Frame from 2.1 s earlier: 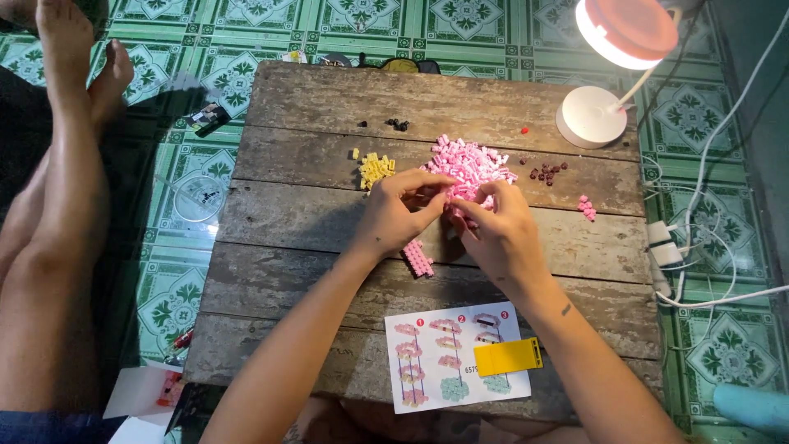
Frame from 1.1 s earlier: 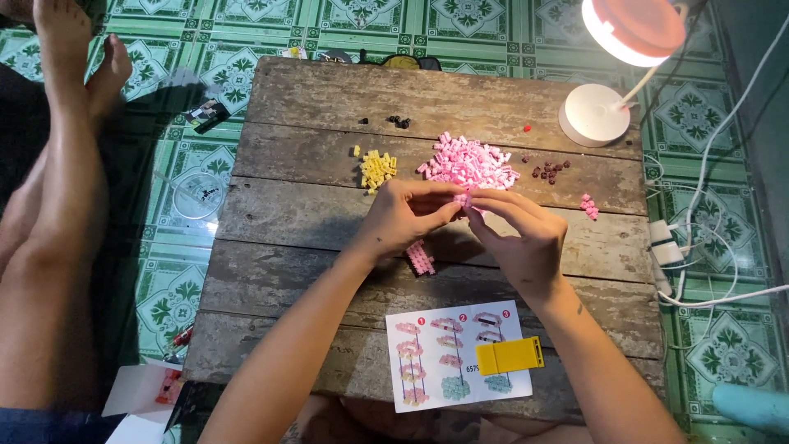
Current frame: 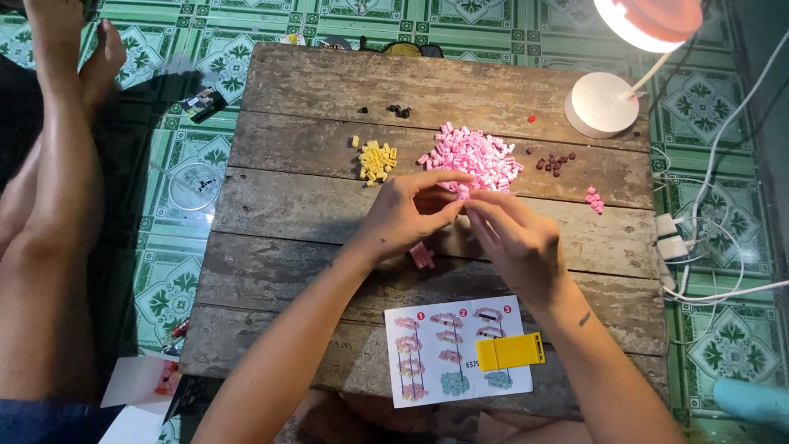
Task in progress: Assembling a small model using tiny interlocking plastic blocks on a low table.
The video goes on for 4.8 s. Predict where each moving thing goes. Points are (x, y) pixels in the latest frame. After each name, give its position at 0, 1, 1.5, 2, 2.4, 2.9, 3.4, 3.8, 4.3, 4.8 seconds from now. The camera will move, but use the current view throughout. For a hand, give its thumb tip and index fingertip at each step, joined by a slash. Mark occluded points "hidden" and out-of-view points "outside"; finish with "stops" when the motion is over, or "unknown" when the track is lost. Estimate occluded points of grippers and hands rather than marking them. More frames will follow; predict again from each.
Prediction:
pink block base assembly: (422, 255) (433, 249) (427, 242) stops
small pink block strip: (462, 192) (425, 229) (434, 231) (433, 232) (433, 233) hidden hidden hidden hidden hidden
left hand: (467, 206)/(478, 176) (429, 250)/(433, 235) (430, 250)/(432, 232) (427, 251)/(432, 231) (427, 251)/(431, 231) (427, 250)/(432, 230) (429, 252)/(428, 233) (432, 252)/(430, 232) (434, 256)/(428, 235) (430, 252)/(425, 236)
right hand: (468, 208)/(463, 202) (456, 249)/(448, 237) (447, 244)/(438, 228) (448, 247)/(436, 231) (449, 249)/(433, 234) (448, 247)/(435, 240) (448, 243)/(434, 235) (447, 243)/(435, 235) (449, 244)/(436, 236) (453, 274)/(447, 266)

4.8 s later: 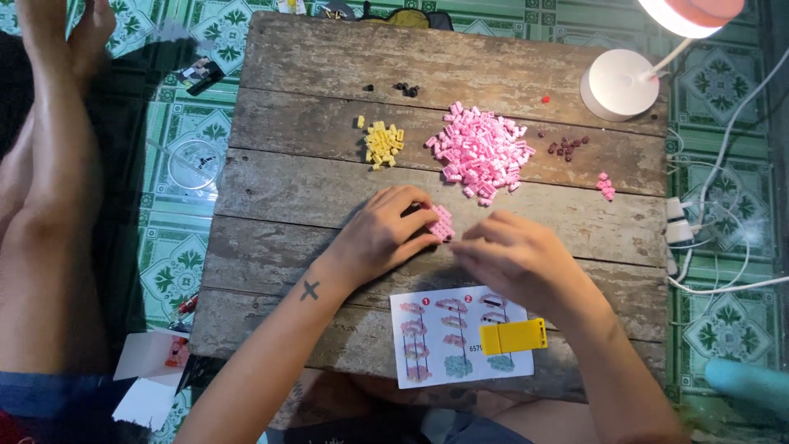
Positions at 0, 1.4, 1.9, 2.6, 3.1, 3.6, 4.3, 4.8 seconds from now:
small yellow block piece: hidden hidden hidden hidden hidden hidden (426, 214) (443, 184)
left hand: (437, 236)/(432, 220) (431, 228)/(436, 198) (430, 227)/(437, 197) (367, 153)/(378, 140) (359, 147)/(359, 145) (359, 167)/(359, 161) (420, 211)/(426, 208) (437, 183)/(447, 172)
right hand: (461, 260)/(455, 252) (505, 254)/(499, 239) (452, 235)/(452, 209) (432, 191)/(431, 173) (405, 149)/(399, 143) (400, 156)/(393, 147) (470, 236)/(463, 227) (475, 197)/(466, 184)

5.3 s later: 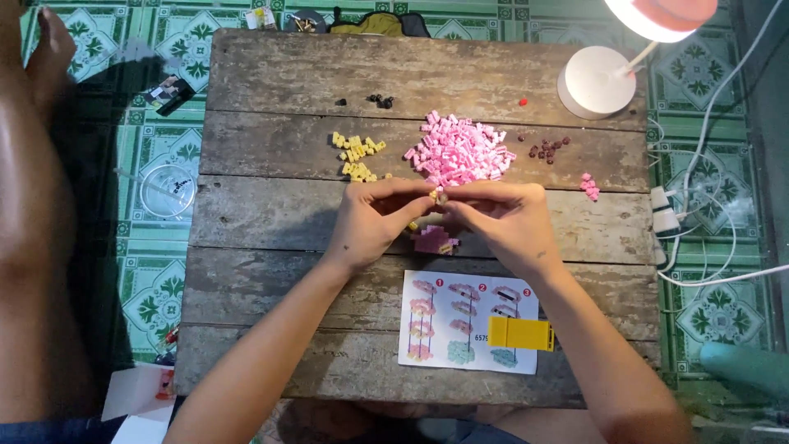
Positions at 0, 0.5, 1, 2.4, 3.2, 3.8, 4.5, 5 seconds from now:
small yellow block piece: (413, 227) hidden hidden (424, 201) (438, 205) stops
left hand: (430, 200)/(433, 180) (434, 206)/(438, 190) (434, 207)/(436, 191) (417, 209)/(429, 208) (433, 214)/(438, 197) stops
right hand: (445, 208)/(443, 189) (447, 211)/(441, 192) (447, 212)/(442, 193) (449, 251)/(444, 241) (455, 201)/(447, 186) (451, 206)/(442, 196) (447, 205)/(438, 194) (443, 205)/(434, 197)

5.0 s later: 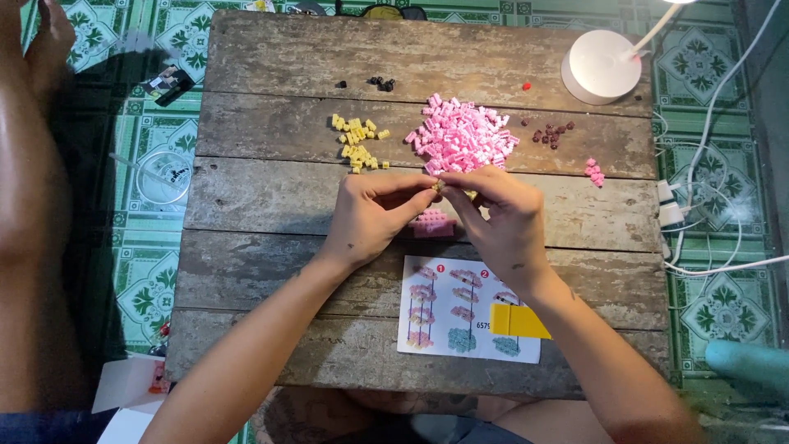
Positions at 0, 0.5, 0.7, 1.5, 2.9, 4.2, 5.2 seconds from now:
pink block base assembly: (433, 223) (433, 223) (433, 223) (430, 218) (429, 193) (431, 191) (419, 182)
small yellow block piece: (438, 186) (439, 193) (439, 195) hidden (465, 199) (450, 193) (443, 179)
left hand: (437, 191)/(440, 176) (434, 200)/(441, 183) (430, 202)/(440, 185) (430, 230)/(442, 203) (430, 201)/(428, 179) (430, 204)/(434, 170) (428, 194)/(423, 162)
right hand: (445, 187)/(436, 177) (447, 189)/(439, 184) (444, 192)/(437, 185) (478, 230)/(471, 223) (460, 196)/(471, 203) (449, 200)/(454, 179) (480, 218)/(480, 204)

